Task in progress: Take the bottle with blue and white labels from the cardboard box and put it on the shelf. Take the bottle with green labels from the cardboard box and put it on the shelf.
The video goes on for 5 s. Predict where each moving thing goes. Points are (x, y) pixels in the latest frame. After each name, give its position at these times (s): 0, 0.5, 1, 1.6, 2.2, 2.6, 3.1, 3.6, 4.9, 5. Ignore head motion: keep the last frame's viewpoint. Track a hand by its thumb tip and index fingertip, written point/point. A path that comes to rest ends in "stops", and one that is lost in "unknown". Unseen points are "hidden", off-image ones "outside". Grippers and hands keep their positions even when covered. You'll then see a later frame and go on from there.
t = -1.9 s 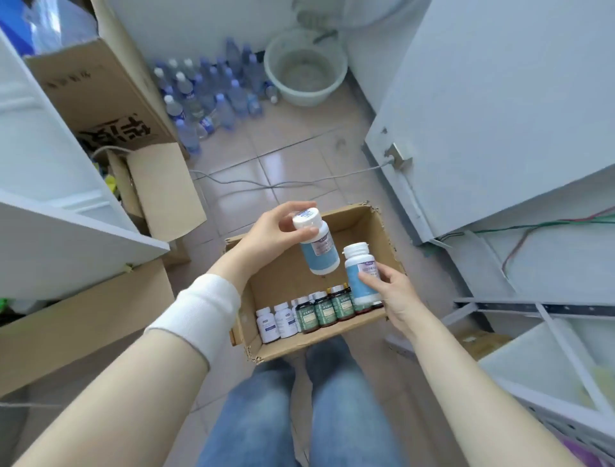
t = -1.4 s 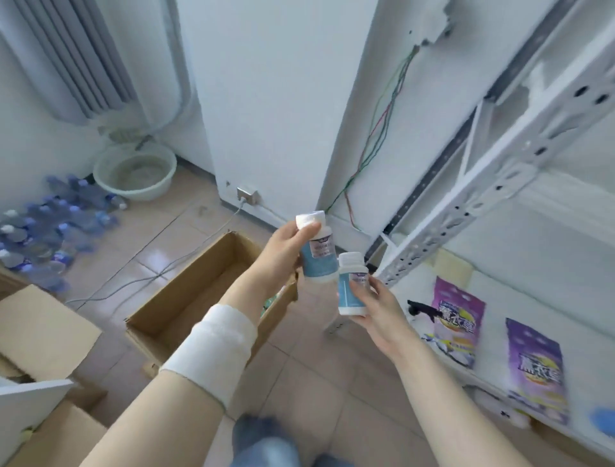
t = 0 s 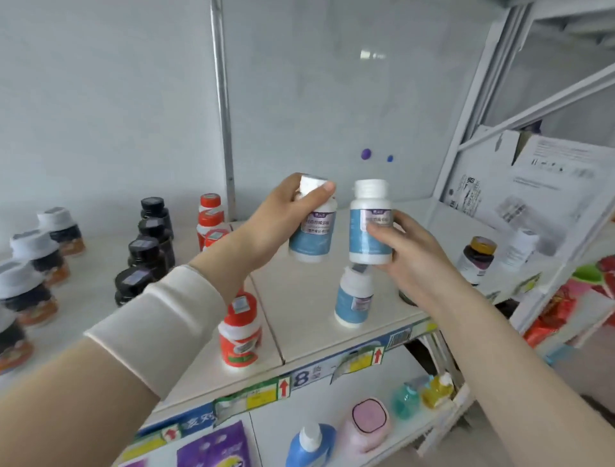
white bottle with blue label: (313, 221) (310, 233) (314, 230) (318, 239) stops
white bottle with blue label: (370, 222) (342, 239) (330, 255) (332, 260) stops
left hand: (331, 183)/(329, 188) (325, 215)/(313, 210) (330, 226)/(315, 218) (307, 202)/(295, 185) unknown
right hand: (364, 224)/(363, 208) (336, 253)/(338, 229) (328, 271)/(329, 247) (341, 201)/(339, 193) outside unknown

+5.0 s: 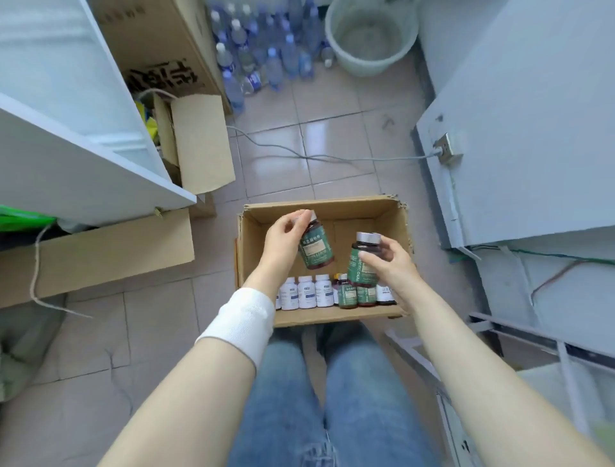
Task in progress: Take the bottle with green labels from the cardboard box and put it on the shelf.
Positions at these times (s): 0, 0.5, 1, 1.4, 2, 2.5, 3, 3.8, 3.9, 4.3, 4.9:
green-label bottle with silver cap: (314, 242) (462, 391) hidden hidden hidden hidden hidden hidden hidden hidden hidden
green-label bottle with silver cap: (364, 259) outside hidden hidden hidden hidden hidden hidden hidden hidden hidden
left hand: (307, 212)/(310, 215) (539, 369)/(526, 378) unknown
right hand: (356, 254)/(367, 237) outside/(481, 443) unknown

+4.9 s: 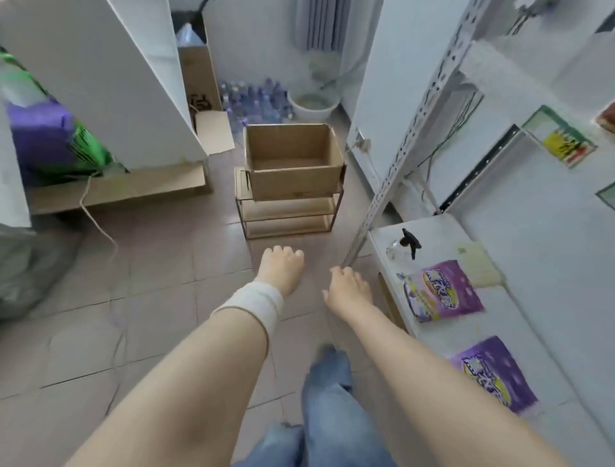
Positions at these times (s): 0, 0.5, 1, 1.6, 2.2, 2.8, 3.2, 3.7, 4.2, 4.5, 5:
green-label bottle with silver cap: hidden (305, 171) (305, 171) (305, 171) (297, 160) (300, 110) (364, 120) outside hidden hidden hidden
green-label bottle with silver cap: hidden (316, 171) (316, 171) (316, 171) (315, 156) (324, 126) (377, 150) outside hidden hidden hidden
left hand: (291, 264)/(292, 257) (280, 219)/(277, 215) (275, 151)/(273, 151) (305, 168)/(299, 172) (300, 152)/(296, 157) (307, 104)/(306, 106) (385, 109)/(383, 117) outside unknown
right hand: (324, 287)/(333, 270) (318, 221)/(321, 215) (296, 150)/(300, 149) (313, 170)/(317, 166) (311, 156)/(312, 153) (324, 121)/(324, 128) (385, 151)/(380, 149) outside unknown

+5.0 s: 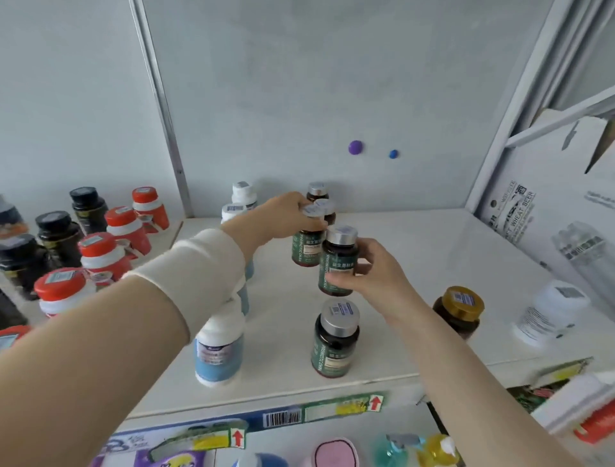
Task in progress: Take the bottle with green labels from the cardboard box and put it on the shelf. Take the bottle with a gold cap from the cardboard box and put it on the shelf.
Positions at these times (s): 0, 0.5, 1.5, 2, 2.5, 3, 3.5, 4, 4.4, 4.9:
green-label bottle with silver cap: (308, 237) (319, 247) (328, 247) stops
green-label bottle with silver cap: (338, 261) (333, 276) stops
left hand: (328, 222)/(315, 218) (336, 245)/(322, 233) (9, 243)/(20, 209) unknown
right hand: (325, 275)/(341, 240) (318, 298)/(333, 259) (111, 253)/(137, 214) unknown

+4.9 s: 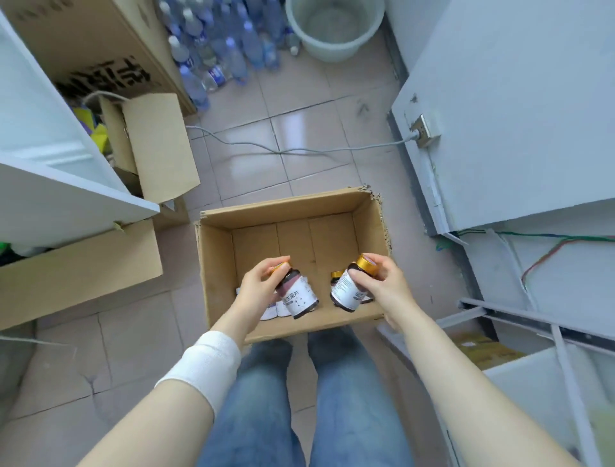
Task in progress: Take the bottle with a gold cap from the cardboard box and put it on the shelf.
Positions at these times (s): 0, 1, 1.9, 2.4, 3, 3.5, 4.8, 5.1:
dark bottle with gold cap: (296, 291) outside hidden hidden hidden hidden hidden hidden
dark bottle with gold cap: (353, 284) outside hidden hidden hidden hidden hidden hidden
left hand: (286, 265)/(292, 259) outside unknown
right hand: (347, 269)/(360, 254) outside unknown

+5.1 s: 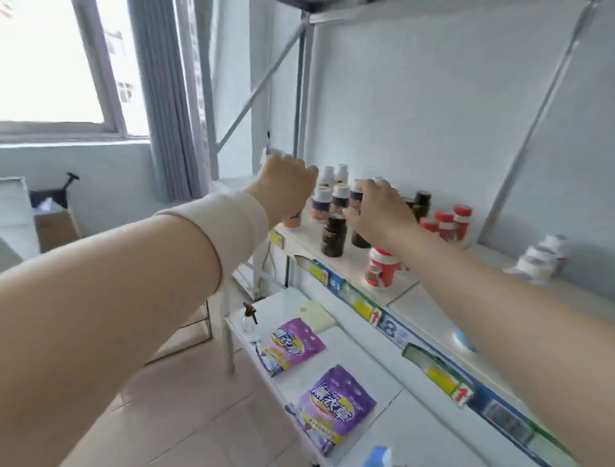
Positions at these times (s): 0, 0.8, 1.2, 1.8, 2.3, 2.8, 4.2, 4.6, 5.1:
dark bottle with gold cap: hidden hidden (169, 287) (169, 287) (169, 287) (166, 287) (154, 252) (191, 257) (392, 270)
dark bottle with gold cap: hidden hidden (180, 286) (180, 286) (180, 286) (177, 287) (147, 257) (165, 274) (391, 329)
left hand: (297, 187)/(303, 168) (115, 358)/(117, 357) (128, 314)/(125, 315) (118, 271)/(119, 273) (172, 289)/(167, 295) (169, 285)/(165, 292) (171, 249)/(174, 255) (207, 241)/(207, 247) (403, 226)/(416, 244)
right hand: (347, 205)/(362, 187) (155, 352)/(164, 344) (155, 310)/(162, 308) (141, 263)/(148, 263) (182, 292)/(188, 292) (176, 292)/(185, 291) (152, 252)/(164, 266) (169, 260)/(202, 282) (391, 319)/(431, 333)

